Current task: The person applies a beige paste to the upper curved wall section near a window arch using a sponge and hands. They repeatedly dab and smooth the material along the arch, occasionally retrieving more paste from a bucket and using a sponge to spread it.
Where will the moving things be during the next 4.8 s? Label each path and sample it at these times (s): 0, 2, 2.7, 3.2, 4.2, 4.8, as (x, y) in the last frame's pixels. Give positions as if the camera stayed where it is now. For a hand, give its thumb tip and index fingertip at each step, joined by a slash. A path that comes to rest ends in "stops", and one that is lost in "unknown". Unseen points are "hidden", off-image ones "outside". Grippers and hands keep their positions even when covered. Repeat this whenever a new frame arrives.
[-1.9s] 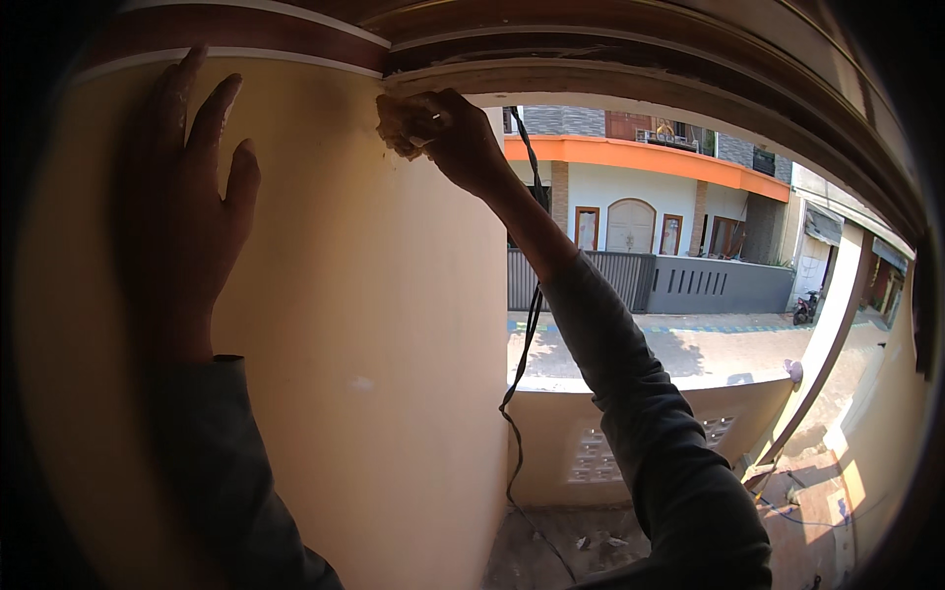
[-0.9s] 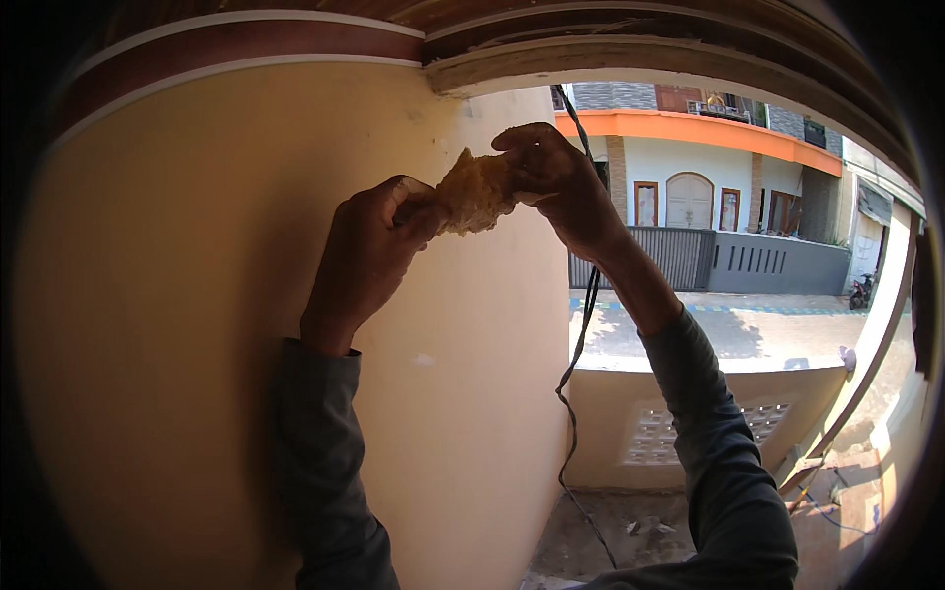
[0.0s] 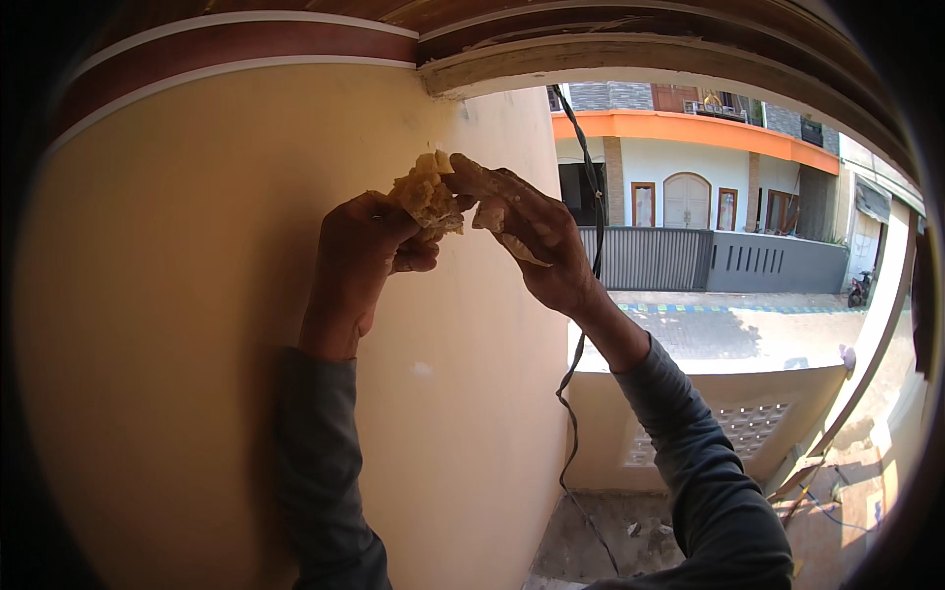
worn yellowish sponge: (428, 196) (399, 55) (603, 17) (698, 27) (636, 24) (668, 24)
left hand: (417, 213)/(418, 217) (350, 175)/(341, 170) (329, 192)/(332, 188) (342, 180)/(339, 176) (339, 192)/(333, 178) (365, 205)/(366, 171)
right hand: (471, 224)/(457, 164) (433, 58)/(424, 41) (609, 29)/(622, 13) (689, 36)/(704, 18) (638, 30)/(650, 24) (667, 38)/(682, 28)

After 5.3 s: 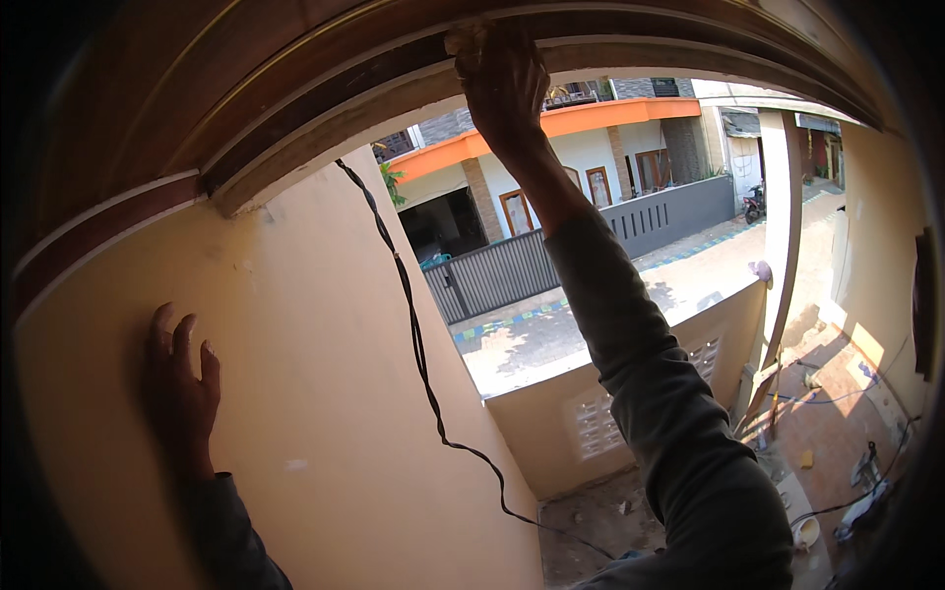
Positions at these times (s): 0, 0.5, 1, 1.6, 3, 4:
worn yellowish sponge: (464, 43) (403, 54) (367, 72) (256, 116) (216, 185) (211, 174)
right hand: (473, 50)/(493, 28) (393, 72)/(414, 42) (360, 83)/(376, 64) (265, 135)/(265, 118) (229, 177)/(231, 164) (218, 185)/(216, 165)

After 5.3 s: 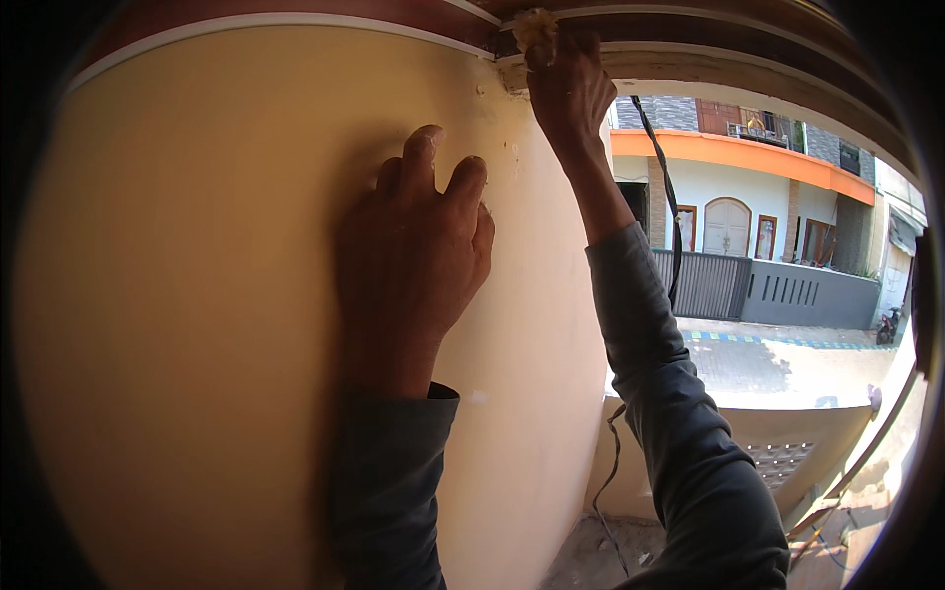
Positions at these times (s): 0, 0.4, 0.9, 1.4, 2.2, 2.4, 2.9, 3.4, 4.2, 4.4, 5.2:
worn yellowish sponge: (536, 32) (522, 41) (503, 59) (548, 112) (508, 145) (537, 252) (628, 487) (565, 532) (574, 520) (581, 514) (667, 520)
left hand: (466, 203)/(463, 177) (464, 199)/(464, 177) (463, 204)/(463, 172) (461, 201)/(462, 173) (448, 190)/(455, 158) (442, 198)/(445, 164) (424, 205)/(432, 170) (412, 213)/(422, 173) (423, 230)/(432, 176) (424, 229)/(430, 174) (432, 217)/(431, 178)
right hand: (534, 48)/(547, 39) (523, 54)/(530, 39) (527, 62)/(521, 40) (569, 117)/(555, 103) (533, 171)/(518, 148) (560, 274)/(548, 249) (638, 480)/(618, 470) (572, 537)/(562, 515) (582, 513)/(570, 502) (585, 510)/(569, 502) (664, 514)/(651, 512)

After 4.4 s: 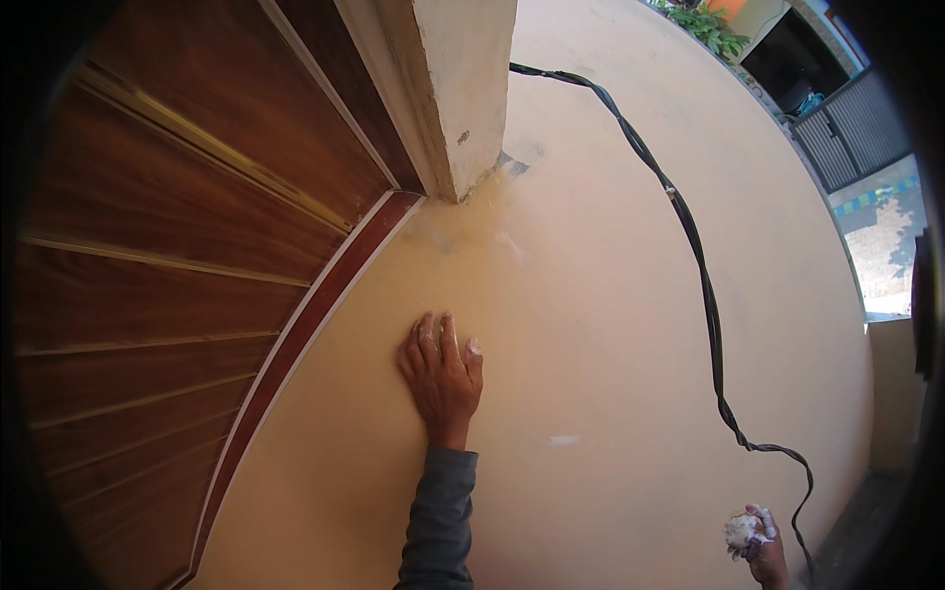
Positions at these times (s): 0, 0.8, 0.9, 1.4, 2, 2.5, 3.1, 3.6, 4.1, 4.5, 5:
worn yellowish sponge: (744, 534) (796, 575) (810, 579) hidden hidden hidden hidden hidden hidden hidden hidden
left hand: (469, 344)/(446, 316) (470, 334)/(454, 312) (457, 316)/(448, 300) (360, 151)/(366, 182) (361, 146)/(366, 178) (447, 267)/(443, 268) (494, 318)/(470, 288) (479, 318)/(459, 289) stops
right hand: (746, 531)/(743, 516) (793, 567)/(789, 558) (806, 568)/(804, 556) unknown

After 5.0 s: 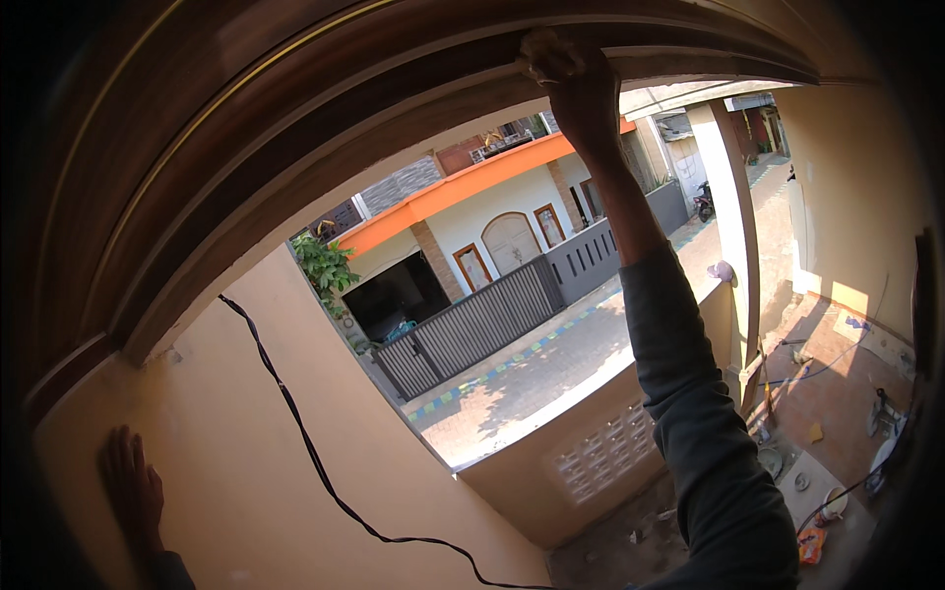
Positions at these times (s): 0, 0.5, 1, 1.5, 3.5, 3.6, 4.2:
worn yellowish sponge: (546, 55) (315, 160) (442, 76) (253, 181) (526, 533) (526, 537) (516, 557)
left hand: (144, 472)/(129, 439) (144, 472)/(129, 437) (145, 471)/(131, 437) (150, 469)/(134, 433) (513, 537)/(509, 529) (510, 539)/(507, 530) (500, 560)/(497, 553)
right hand: (526, 63)/(536, 41) (318, 152)/(321, 125) (421, 78)/(434, 69) (248, 188)/(255, 161) (545, 537)/(539, 518) (547, 537)/(540, 519) (537, 552)/(536, 522)

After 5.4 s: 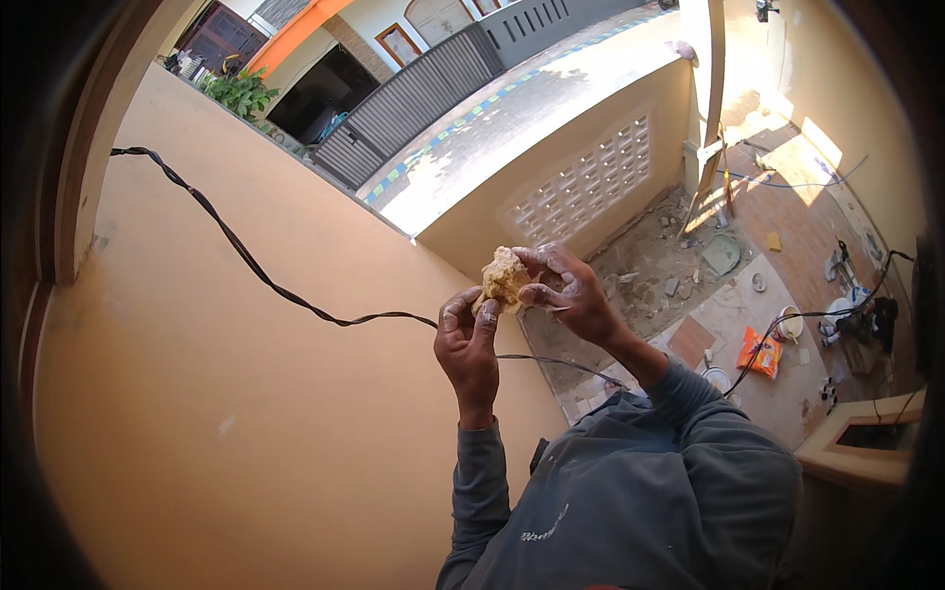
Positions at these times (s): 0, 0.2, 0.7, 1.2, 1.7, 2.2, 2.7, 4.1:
worn yellowish sponge: (503, 279) (509, 282) (529, 283) (586, 300) (588, 259) (555, 279) (547, 272) (519, 268)
left hand: (489, 305)/(478, 289) (497, 305)/(486, 289) (509, 282)/(504, 272) (513, 255)/(512, 249) (565, 278)/(568, 266) (555, 297)/(550, 276) (546, 291)/(541, 278) (507, 285)/(503, 273)
right hand: (519, 293)/(516, 253) (519, 295)/(511, 267) (541, 285)/(535, 275) (591, 291)/(591, 287) (594, 262)/(598, 259) (560, 278)/(556, 277) (556, 259)/(566, 244) (529, 268)/(522, 254)

